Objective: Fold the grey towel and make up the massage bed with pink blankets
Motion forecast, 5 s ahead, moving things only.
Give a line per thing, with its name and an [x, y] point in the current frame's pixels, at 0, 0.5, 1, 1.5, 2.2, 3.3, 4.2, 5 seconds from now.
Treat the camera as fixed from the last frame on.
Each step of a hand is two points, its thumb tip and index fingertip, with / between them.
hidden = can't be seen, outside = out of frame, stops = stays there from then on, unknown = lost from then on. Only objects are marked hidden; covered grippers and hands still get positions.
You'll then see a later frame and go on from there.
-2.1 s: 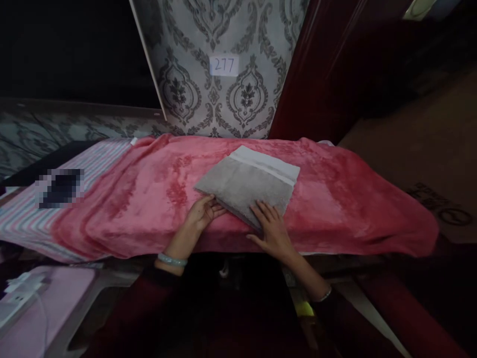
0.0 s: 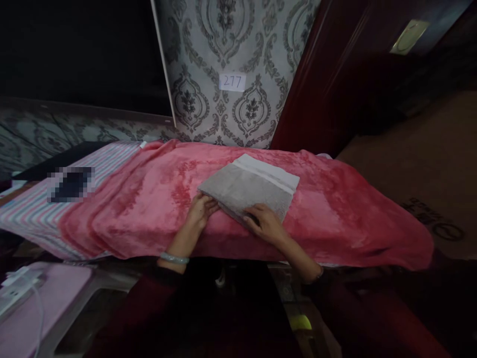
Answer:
grey towel with pale striped border: [251, 190] [251, 189] [251, 188] [251, 187] [253, 185] [238, 209] [224, 218] [228, 193]
left hand: [211, 200]/[208, 192] [238, 195]/[239, 186] [230, 193]/[234, 188] [228, 216]/[239, 203] [231, 204]/[244, 198] [206, 213]/[226, 211] [184, 225]/[182, 218] [201, 154]/[202, 143]
right hand: [245, 217]/[241, 211] [234, 211]/[235, 198] [236, 232]/[236, 206] [251, 222]/[239, 207] [256, 210]/[245, 203] [284, 188]/[286, 179] [258, 178]/[257, 181] [275, 202]/[272, 202]

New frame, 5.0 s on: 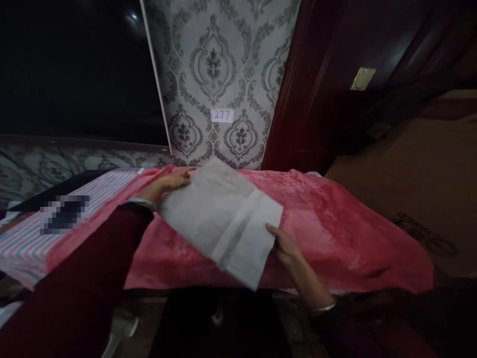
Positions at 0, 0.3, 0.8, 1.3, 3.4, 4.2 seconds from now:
grey towel with pale striped border: [220, 217] [221, 230] [222, 213] [217, 218] [199, 221] [197, 220]
right hand: [265, 225]/[263, 225] [260, 231]/[258, 232] [250, 230]/[246, 229] [236, 236]/[233, 235] [232, 207]/[232, 201] [201, 193]/[203, 189]

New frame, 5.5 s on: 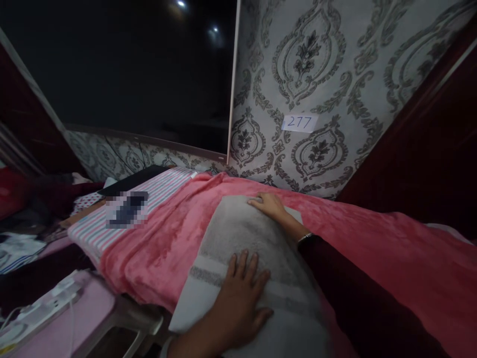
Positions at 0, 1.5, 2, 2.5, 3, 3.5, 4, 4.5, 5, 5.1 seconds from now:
grey towel with pale striped border: [250, 253] [262, 249] [262, 249] [262, 249] [267, 260] [266, 259] stops
left hand: [268, 312]/[271, 271] [239, 266]/[242, 241] [281, 315]/[290, 279] [276, 320]/[283, 282] [241, 305]/[251, 283] [241, 290]/[247, 281] [236, 278]/[244, 273] [238, 275]/[242, 273] [242, 285]/[251, 262] [246, 292]/[249, 258]
right hand: [248, 200]/[255, 200] [241, 205]/[240, 195] [267, 220]/[263, 208] [282, 256]/[277, 239] [296, 330]/[283, 300] [298, 313]/[286, 301] [300, 304]/[288, 295] [264, 335]/[249, 314] [276, 309]/[274, 277] [272, 310]/[271, 277]

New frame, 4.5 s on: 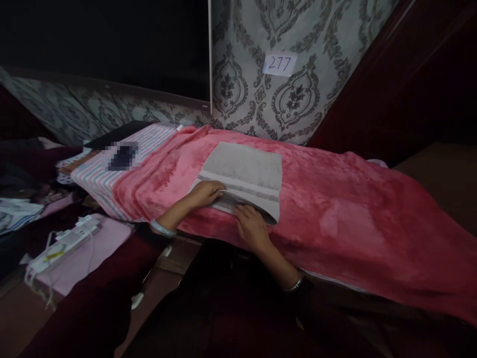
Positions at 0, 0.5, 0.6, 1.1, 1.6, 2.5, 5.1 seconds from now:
grey towel with pale striped border: [241, 178] [239, 176] [239, 176] [239, 176] [239, 178] [233, 183] [233, 190]
left hand: [222, 193]/[225, 193] [224, 196]/[231, 184] [228, 203]/[229, 185] [224, 201]/[224, 185] [194, 187]/[193, 184] [213, 199]/[208, 187] [206, 172]/[202, 169]
right hand: [239, 219]/[230, 212] [247, 205]/[246, 190] [245, 210]/[245, 193] [245, 213]/[245, 196] [265, 206]/[267, 195] [263, 213]/[260, 201] [274, 165]/[275, 167]

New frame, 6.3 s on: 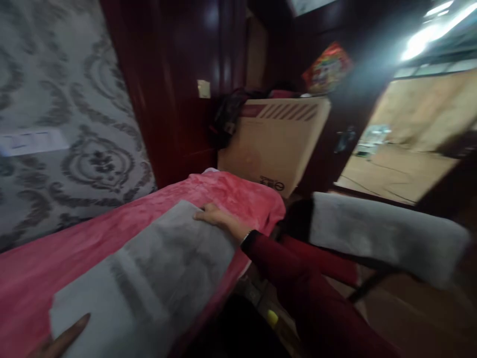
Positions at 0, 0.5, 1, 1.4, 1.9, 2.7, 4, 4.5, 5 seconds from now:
grey towel with pale striped border: [149, 283] [277, 217] [409, 203] [378, 211] [394, 219] [394, 217] [391, 218] [393, 230] [393, 230]
right hand: [194, 218]/[197, 218] [327, 155]/[323, 151] [411, 131]/[403, 127] [369, 161]/[360, 157] [396, 177]/[383, 175] [435, 220]/[426, 198] [397, 220]/[398, 190] [409, 233]/[412, 197] [432, 236]/[424, 207]

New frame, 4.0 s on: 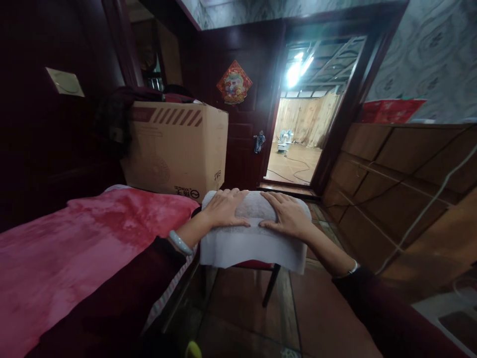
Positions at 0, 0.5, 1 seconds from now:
grey towel with pale striped border: [254, 220] [256, 230] [256, 230]
left hand: [248, 226]/[249, 194] [241, 231]/[237, 198] [194, 247]/[197, 216]
right hand: [259, 220]/[259, 193] [269, 229]/[267, 197] [271, 231]/[270, 205]

